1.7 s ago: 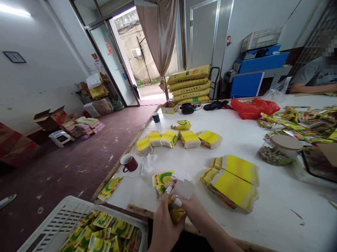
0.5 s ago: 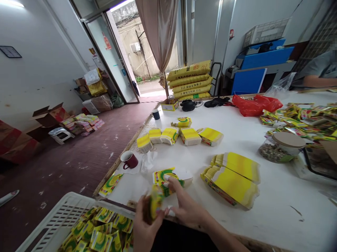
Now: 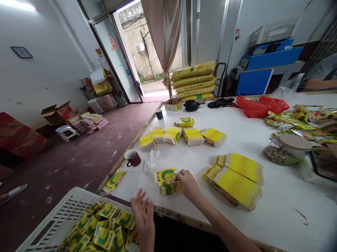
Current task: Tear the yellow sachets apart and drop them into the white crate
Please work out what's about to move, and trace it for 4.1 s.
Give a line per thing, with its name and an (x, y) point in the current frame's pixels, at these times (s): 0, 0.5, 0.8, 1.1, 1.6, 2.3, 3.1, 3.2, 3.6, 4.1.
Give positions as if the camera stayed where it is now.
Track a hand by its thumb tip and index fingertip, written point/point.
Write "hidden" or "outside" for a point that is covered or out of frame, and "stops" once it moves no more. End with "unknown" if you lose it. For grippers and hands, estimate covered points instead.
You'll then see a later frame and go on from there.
yellow and green paper packet: (168, 176) (169, 175) (169, 174) (150, 200) (166, 189) (170, 193) (165, 201) (167, 199) (164, 201) hidden
left hand: (147, 199)/(139, 193) (161, 180)/(156, 175) (152, 191)/(144, 184) (136, 199)/(148, 191) (146, 194)/(150, 184) (173, 201)/(162, 189) (175, 208)/(172, 193) (172, 204)/(164, 188) (169, 208)/(163, 193) (115, 230)/(131, 208)
right hand: (181, 181)/(175, 180) (179, 181)/(176, 176) (176, 185)/(177, 180) (163, 221)/(169, 208) (183, 188)/(178, 190) (174, 186)/(166, 177) (170, 206)/(157, 191) (173, 200)/(157, 188) (175, 206)/(166, 202) (178, 180)/(177, 173)

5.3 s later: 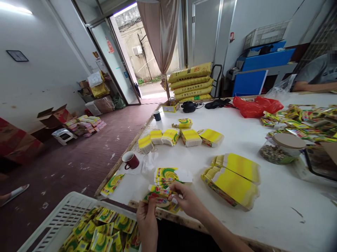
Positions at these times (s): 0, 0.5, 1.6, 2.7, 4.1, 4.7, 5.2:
yellow and green paper packet: (161, 197) (169, 195) (169, 199) hidden hidden hidden hidden
yellow and green paper packet: (170, 174) (170, 174) (170, 174) (168, 175) (153, 199) (155, 195) (164, 175)
left hand: (153, 198)/(153, 193) (174, 207)/(164, 193) (172, 208)/(163, 193) (130, 215)/(134, 204) (148, 199)/(157, 185) (148, 197)/(153, 190) (99, 195)/(92, 199)
right hand: (171, 199)/(170, 197) (170, 192)/(172, 173) (173, 201)/(162, 184) (178, 183)/(176, 178) (166, 211)/(168, 202) (163, 206)/(169, 198) (177, 187)/(171, 183)

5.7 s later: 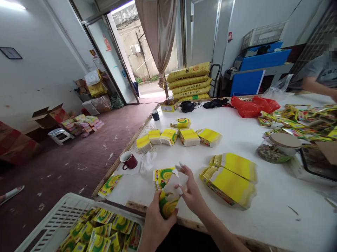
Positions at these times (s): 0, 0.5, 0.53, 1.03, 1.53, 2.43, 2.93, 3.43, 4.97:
yellow and green paper packet: (170, 196) (174, 205) (173, 204) (164, 200) (160, 205) hidden hidden hidden hidden
yellow and green paper packet: (164, 175) (164, 175) (164, 175) (164, 175) (164, 175) (167, 177) (150, 201) (155, 200) (168, 202)
left hand: (174, 208)/(165, 192) (174, 211)/(166, 195) (174, 211)/(167, 195) (166, 204)/(160, 192) (163, 212)/(158, 196) (152, 195)/(144, 192) (153, 198)/(159, 188) (157, 197)/(159, 191) (173, 214)/(164, 195)
right hand: (174, 187)/(176, 169) (171, 190)/(164, 197) (172, 188)/(164, 197) (175, 201)/(162, 190) (172, 204)/(164, 207) (179, 184)/(175, 180) (165, 211)/(169, 203) (160, 220)/(165, 203) unknown

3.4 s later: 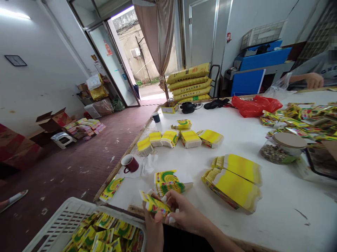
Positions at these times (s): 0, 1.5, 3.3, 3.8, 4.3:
yellow and green paper packet: (156, 204) (169, 206) hidden hidden hidden
yellow and green paper packet: (168, 178) (168, 178) (168, 178) (155, 205) (156, 203)
left hand: (158, 200)/(160, 194) (175, 217)/(166, 198) (168, 200)/(160, 189) (158, 199)/(163, 192) (150, 206)/(154, 189)

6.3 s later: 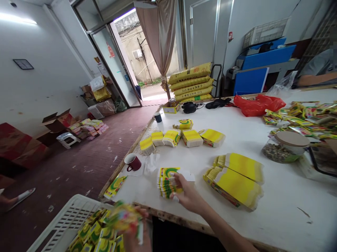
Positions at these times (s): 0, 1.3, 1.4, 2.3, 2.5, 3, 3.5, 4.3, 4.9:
yellow and green paper packet: (171, 173) (156, 199) (157, 198) (157, 200) (164, 198) (167, 194) (168, 199) (130, 211) hidden
left hand: (127, 225)/(133, 208) (152, 195)/(154, 187) (158, 194)/(160, 188) (153, 200)/(157, 194) (152, 199)/(150, 190) (173, 206)/(159, 190) (172, 210)/(162, 191) (140, 217)/(140, 203) (169, 193)/(166, 183)
right hand: (170, 195)/(169, 176) (177, 203)/(174, 197) (175, 208)/(173, 201) (167, 212)/(166, 201) (175, 195)/(168, 194) (170, 194)/(168, 176) (171, 203)/(159, 192) (171, 193)/(170, 176) (181, 183)/(180, 177)

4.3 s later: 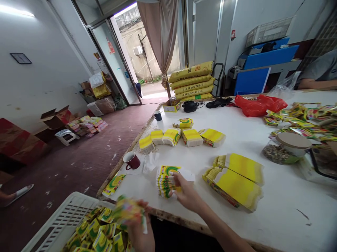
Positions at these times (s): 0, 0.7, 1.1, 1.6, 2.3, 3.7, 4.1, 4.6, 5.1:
yellow and green paper packet: (171, 172) (173, 174) (173, 175) (159, 192) (151, 206) (170, 201) (166, 200) (164, 207) (164, 208)
left hand: (138, 217)/(138, 202) (168, 192)/(165, 182) (169, 193)/(165, 183) unknown
right hand: (170, 192)/(169, 176) (180, 182)/(179, 176) (181, 183)/(177, 177) (175, 195)/(176, 188) (161, 226)/(165, 205) unknown

